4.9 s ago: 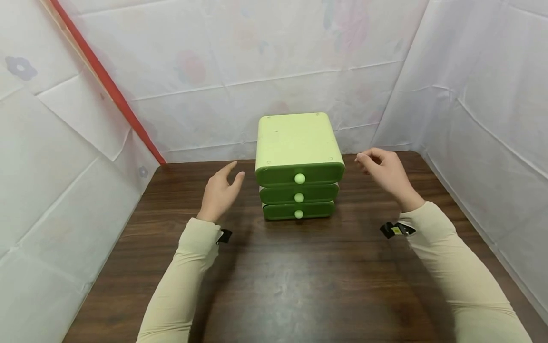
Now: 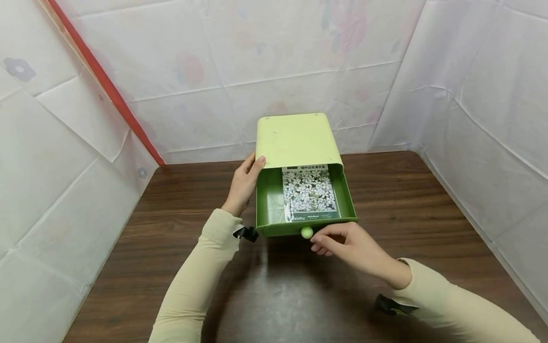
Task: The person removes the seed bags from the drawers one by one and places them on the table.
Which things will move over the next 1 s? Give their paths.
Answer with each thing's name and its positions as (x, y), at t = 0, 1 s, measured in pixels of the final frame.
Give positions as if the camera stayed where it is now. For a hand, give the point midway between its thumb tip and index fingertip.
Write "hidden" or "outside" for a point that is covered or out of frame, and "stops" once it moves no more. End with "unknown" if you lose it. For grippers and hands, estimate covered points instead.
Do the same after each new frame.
right hand: (306, 243) (303, 187)

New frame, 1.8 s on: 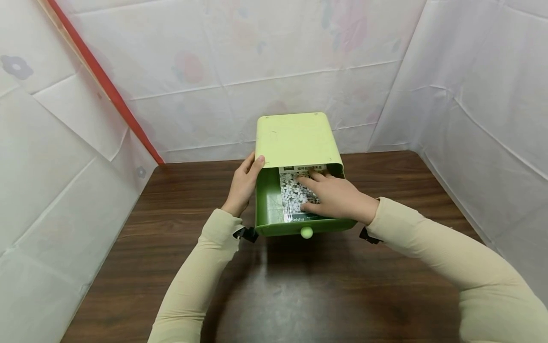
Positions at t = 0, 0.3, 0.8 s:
white flower seed bag: (304, 194) (297, 195) (289, 195)

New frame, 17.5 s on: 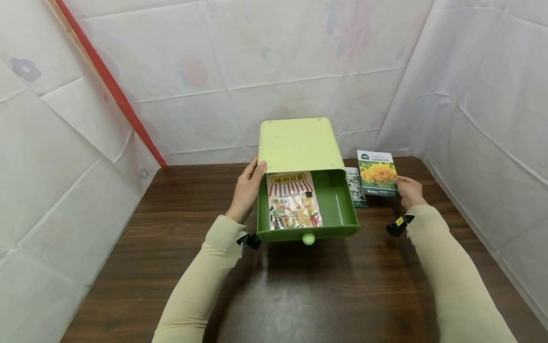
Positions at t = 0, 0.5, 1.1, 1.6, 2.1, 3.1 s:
yellow flower seed bag: (378, 173) (376, 185) stops
right hand: (391, 178) (392, 187) (381, 193) (381, 195) (387, 190) (353, 146)

